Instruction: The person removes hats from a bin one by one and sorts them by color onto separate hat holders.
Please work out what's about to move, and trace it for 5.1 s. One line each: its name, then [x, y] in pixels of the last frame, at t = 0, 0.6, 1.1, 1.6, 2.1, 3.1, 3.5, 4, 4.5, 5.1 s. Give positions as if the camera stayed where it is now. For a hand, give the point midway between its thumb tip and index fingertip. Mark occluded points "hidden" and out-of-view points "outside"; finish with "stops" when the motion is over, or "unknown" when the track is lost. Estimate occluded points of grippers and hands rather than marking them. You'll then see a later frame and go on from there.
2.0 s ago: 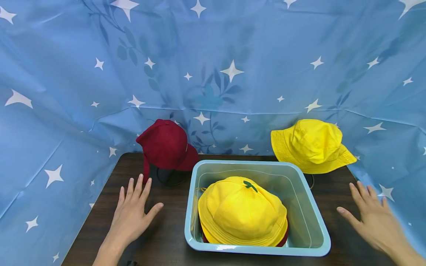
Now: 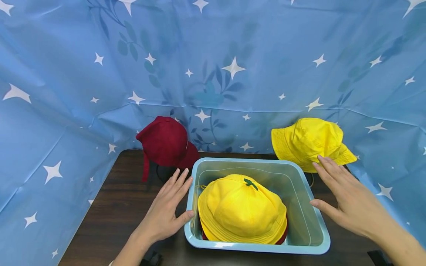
yellow bucket hat with green sprout: [242, 208] [242, 208] [242, 208] [242, 208] [242, 208] [242, 207] [243, 207] [247, 205] [250, 201] [253, 191]
right hand: [315, 185] [295, 181] [280, 181] [267, 180] [256, 182] [250, 189] [252, 186] [256, 180] [264, 173] [271, 161]

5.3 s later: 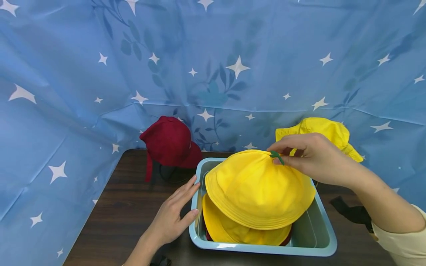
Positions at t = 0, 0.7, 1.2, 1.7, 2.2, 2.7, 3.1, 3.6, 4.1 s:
yellow bucket hat with green sprout: [260, 188] [267, 180] [275, 168] [284, 160] [295, 150] [308, 139] [316, 130] [330, 118] [342, 110]
right hand: [279, 159] [290, 148] [300, 136] [308, 126] [319, 113] [330, 101] [346, 88] [360, 76] [371, 66]

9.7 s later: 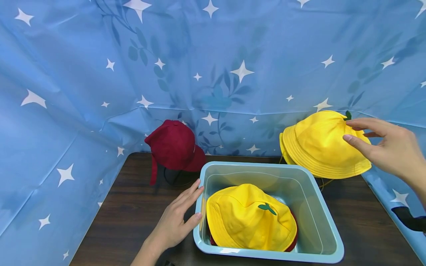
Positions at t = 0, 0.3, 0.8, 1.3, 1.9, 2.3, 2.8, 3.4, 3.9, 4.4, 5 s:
yellow bucket hat with green sprout: [251, 218] [251, 218] [251, 218] [251, 218] [251, 218] [251, 218] [251, 218] [253, 217] [256, 216] [260, 210] [264, 204]
right hand: [352, 130] [344, 140] [319, 163] [298, 180] [281, 198] [275, 202] [270, 210] [277, 209] [278, 201] [290, 191] [297, 181]

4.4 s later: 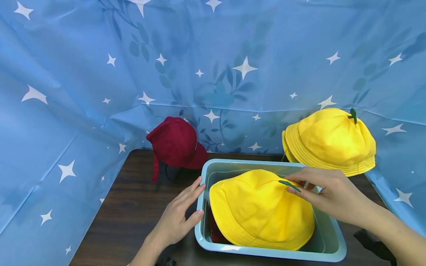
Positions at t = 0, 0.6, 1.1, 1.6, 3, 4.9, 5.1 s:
yellow bucket hat with green sprout: [262, 209] [267, 203] [282, 197] [298, 183] [338, 143] hidden hidden
right hand: [293, 190] [300, 180] [307, 172] [326, 154] [371, 91] unknown

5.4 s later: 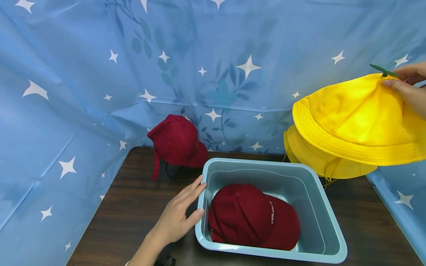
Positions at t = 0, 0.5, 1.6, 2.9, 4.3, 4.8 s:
yellow bucket hat with green sprout: [363, 121] [355, 130] [341, 141] [336, 144] stops
right hand: [390, 76] [385, 88] [371, 105] [364, 113] [351, 128] [331, 143]

